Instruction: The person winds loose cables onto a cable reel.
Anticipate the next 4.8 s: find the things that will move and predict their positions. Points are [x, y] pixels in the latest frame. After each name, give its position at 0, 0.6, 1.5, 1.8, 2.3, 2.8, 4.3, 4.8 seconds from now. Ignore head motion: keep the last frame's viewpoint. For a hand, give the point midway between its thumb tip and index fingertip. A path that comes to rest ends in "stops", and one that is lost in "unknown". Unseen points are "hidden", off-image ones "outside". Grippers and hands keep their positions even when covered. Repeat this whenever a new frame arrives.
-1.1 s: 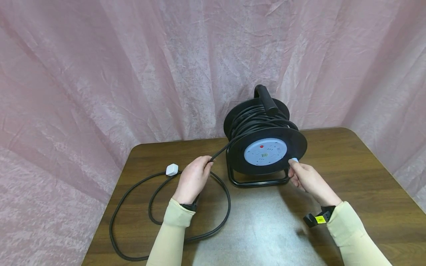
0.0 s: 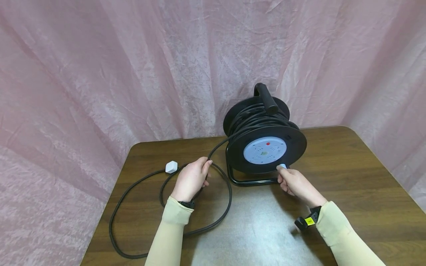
black cable with white plug: [208, 160] [211, 163] [216, 166] [216, 167] [216, 168] [208, 166] [192, 152] [195, 153]
left hand: [209, 166] [212, 166] [215, 169] [215, 170] [214, 169] [208, 165] [190, 150] [193, 153]
right hand: [276, 175] [268, 178] [256, 181] [253, 181] [247, 181] [244, 181] [233, 177] [231, 176]

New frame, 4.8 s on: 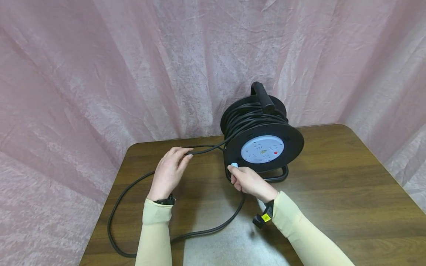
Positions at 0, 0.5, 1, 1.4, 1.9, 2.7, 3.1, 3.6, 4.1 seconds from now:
black cable with white plug: [192, 153] [200, 154] [200, 149] [207, 144] [217, 139] [219, 138] [217, 141] [210, 154] [195, 168]
left hand: [191, 153] [198, 154] [199, 151] [205, 146] [215, 142] [219, 138] [217, 140] [209, 148] [204, 138]
right hand: [229, 175] [226, 173] [224, 171] [223, 166] [226, 158] [235, 149] [239, 146] stops

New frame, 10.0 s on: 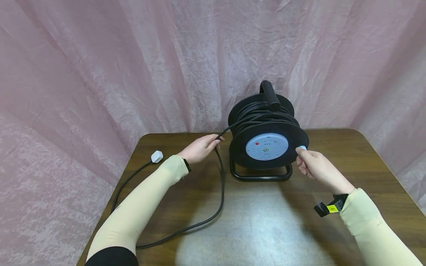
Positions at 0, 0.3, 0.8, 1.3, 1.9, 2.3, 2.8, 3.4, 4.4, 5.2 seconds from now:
black cable with white plug: [220, 160] [221, 159] [213, 163] [210, 167] [212, 167] [215, 166] [220, 164] stops
left hand: [220, 142] [221, 142] [218, 147] [216, 150] [217, 151] [218, 151] [221, 151] [222, 153] [221, 158] [223, 161]
right hand: [295, 157] [293, 162] [286, 169] [276, 173] [270, 176] [265, 176] [256, 177] [247, 176] [239, 174] [232, 168]

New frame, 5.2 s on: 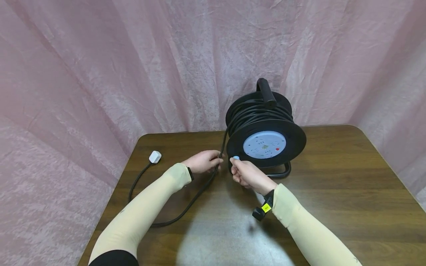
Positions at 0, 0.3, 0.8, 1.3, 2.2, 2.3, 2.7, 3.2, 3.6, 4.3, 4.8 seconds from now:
black cable with white plug: [218, 166] [217, 167] [215, 167] [212, 167] [210, 166] stops
left hand: [221, 160] [220, 160] [219, 163] [220, 156] [221, 154] [220, 154] [219, 153] [215, 155] [215, 156] stops
right hand: [230, 167] [228, 165] [227, 158] [228, 152] [237, 142] [238, 142] [243, 140] [259, 135] [269, 135] [279, 138] [288, 140]

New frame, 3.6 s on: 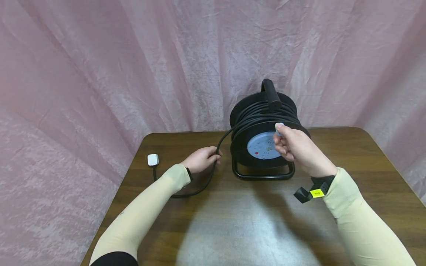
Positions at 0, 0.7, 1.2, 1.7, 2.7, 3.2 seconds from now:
black cable with white plug: [214, 165] [212, 165] [212, 163] [214, 155] [209, 161] [207, 161]
left hand: [219, 156] [215, 157] [216, 157] [215, 157] [211, 157] [210, 158]
right hand: [274, 136] [283, 138] [292, 141] [298, 151] [290, 166] [279, 170]

